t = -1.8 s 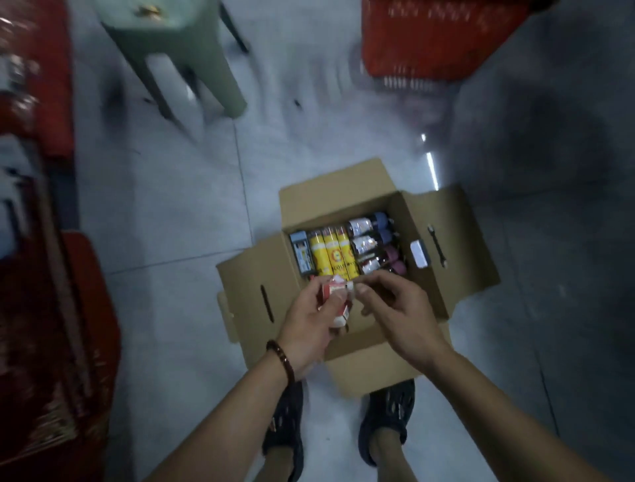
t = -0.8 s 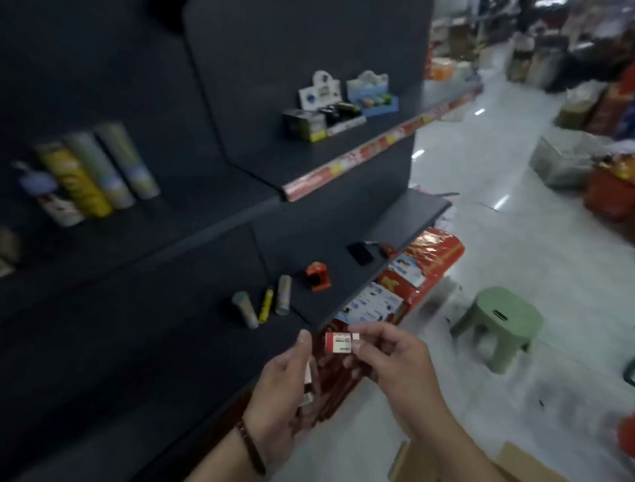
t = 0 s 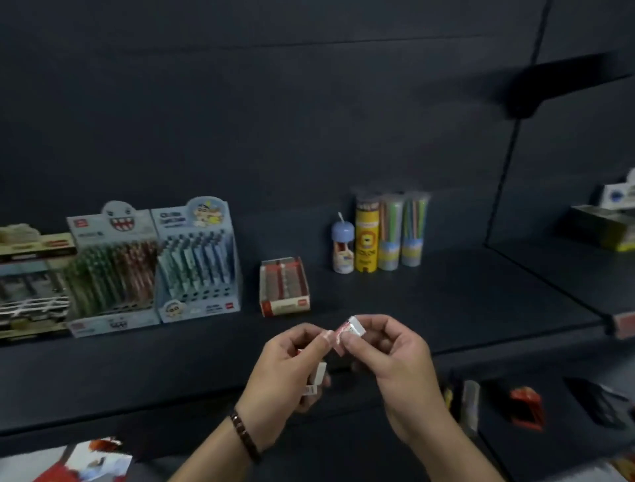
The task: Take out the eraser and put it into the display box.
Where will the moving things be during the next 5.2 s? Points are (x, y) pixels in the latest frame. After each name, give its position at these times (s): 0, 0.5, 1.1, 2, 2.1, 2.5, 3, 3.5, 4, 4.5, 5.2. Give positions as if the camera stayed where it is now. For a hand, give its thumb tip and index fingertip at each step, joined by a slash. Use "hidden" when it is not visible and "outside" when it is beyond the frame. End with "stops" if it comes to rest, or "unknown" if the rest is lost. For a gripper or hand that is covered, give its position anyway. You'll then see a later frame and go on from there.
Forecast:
red and white eraser: (348, 331) (288, 273) hidden hidden hidden hidden hidden hidden hidden hidden hidden
red and white eraser: (319, 374) (268, 297) (254, 274) (255, 267) (260, 261) (257, 268) (292, 263) hidden hidden hidden hidden
red and white eraser: (310, 390) (262, 307) (248, 293) (245, 293) (245, 293) (243, 293) (249, 289) (251, 276) (259, 272) (258, 265) hidden
left hand: (331, 332)/(339, 349) (272, 267)/(264, 294) (254, 278)/(264, 267) (260, 280)/(251, 269) (255, 274)/(250, 264) (250, 268)/(254, 269) (246, 277)/(262, 274) (257, 287)/(250, 257) (255, 283)/(256, 270) (246, 273)/(248, 268) (270, 299)/(264, 295)
right hand: (347, 337)/(351, 325) (284, 282)/(286, 271) (286, 272)/(276, 268) (258, 264)/(257, 263) (266, 259)/(262, 254) (256, 279)/(254, 265) (296, 260)/(290, 263) (293, 264)/(285, 267) (275, 252)/(268, 253) (265, 270)/(257, 256) (280, 275)/(274, 273)

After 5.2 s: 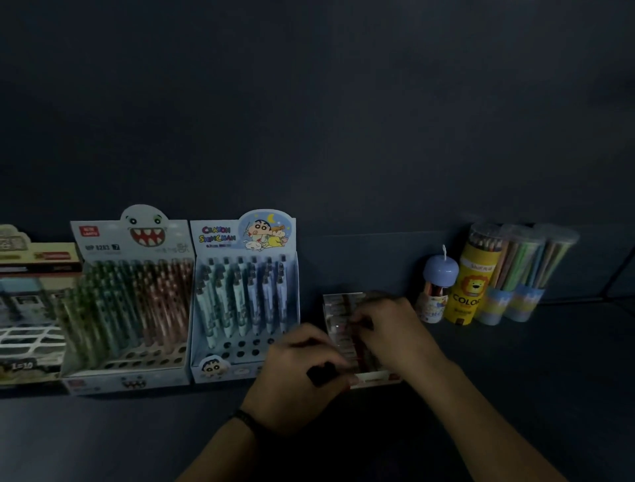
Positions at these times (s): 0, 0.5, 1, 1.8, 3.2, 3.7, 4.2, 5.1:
left hand: (357, 374)/(348, 366) (349, 387)/(349, 379) outside unknown
right hand: (356, 325)/(346, 320) (362, 331)/(346, 325) outside unknown

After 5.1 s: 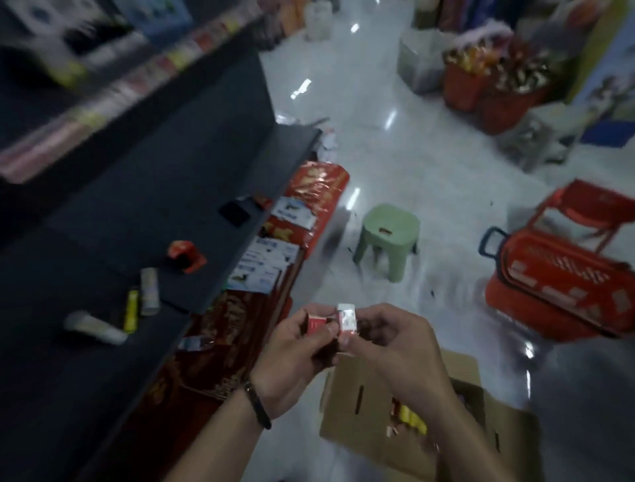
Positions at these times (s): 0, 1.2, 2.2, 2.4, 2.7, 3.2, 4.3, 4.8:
red and white eraser: (346, 319) outside hidden hidden hidden hidden hidden hidden
red and white eraser: (317, 324) hidden outside outside outside outside hidden hidden
right hand: (341, 342)/(349, 321) outside outside outside outside outside outside outside

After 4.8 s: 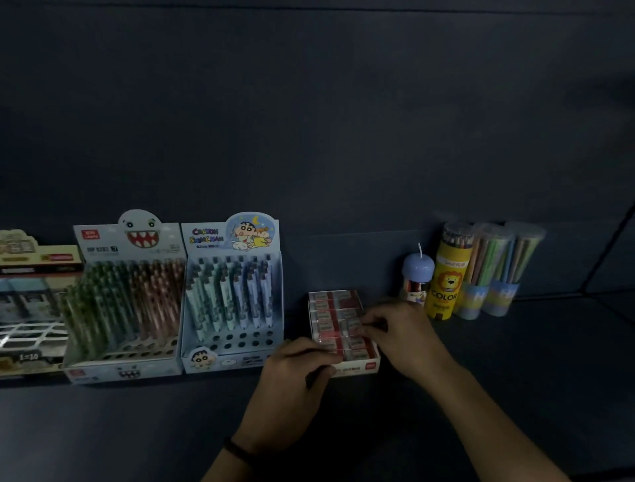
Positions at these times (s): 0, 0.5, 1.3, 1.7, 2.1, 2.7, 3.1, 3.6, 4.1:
right hand: (360, 329)/(357, 328) (376, 328)/(365, 323) unknown

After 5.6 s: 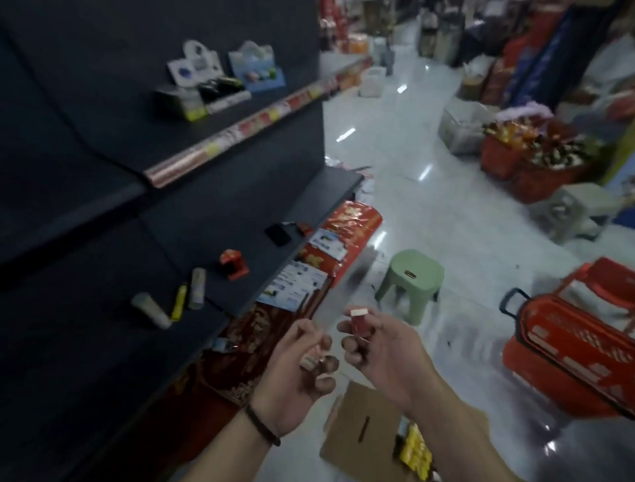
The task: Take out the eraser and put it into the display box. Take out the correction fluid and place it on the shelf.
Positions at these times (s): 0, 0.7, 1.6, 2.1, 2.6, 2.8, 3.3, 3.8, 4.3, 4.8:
red and white eraser: (360, 323) outside outside hidden hidden hidden hidden hidden hidden hidden
red and white eraser: (313, 359) outside outside outside outside outside outside outside hidden hidden
left hand: (326, 331)/(316, 341) outside outside outside outside outside outside outside outside outside
right hand: (358, 319)/(343, 315) outside outside outside outside outside outside outside outside outside

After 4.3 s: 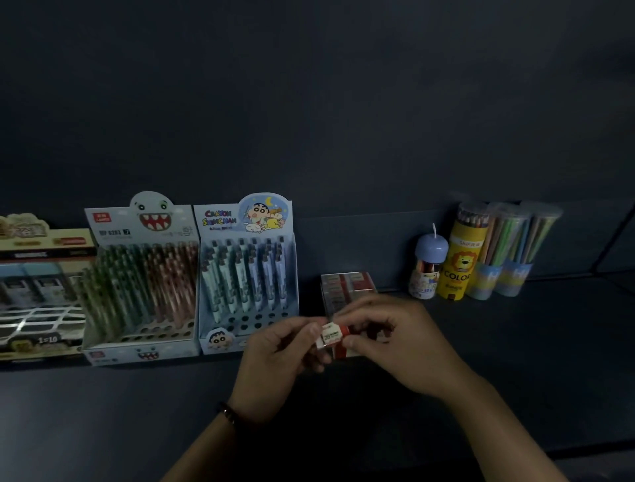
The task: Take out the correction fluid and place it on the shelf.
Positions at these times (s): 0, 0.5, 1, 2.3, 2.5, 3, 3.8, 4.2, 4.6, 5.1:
red and white eraser: (332, 333) (344, 331) (349, 332) hidden hidden hidden hidden hidden hidden hidden
left hand: (314, 327)/(327, 323) (334, 347)/(335, 329) (339, 353)/(341, 341) unknown
right hand: (346, 341)/(335, 320) (360, 335)/(353, 330) (373, 351)/(352, 331) unknown

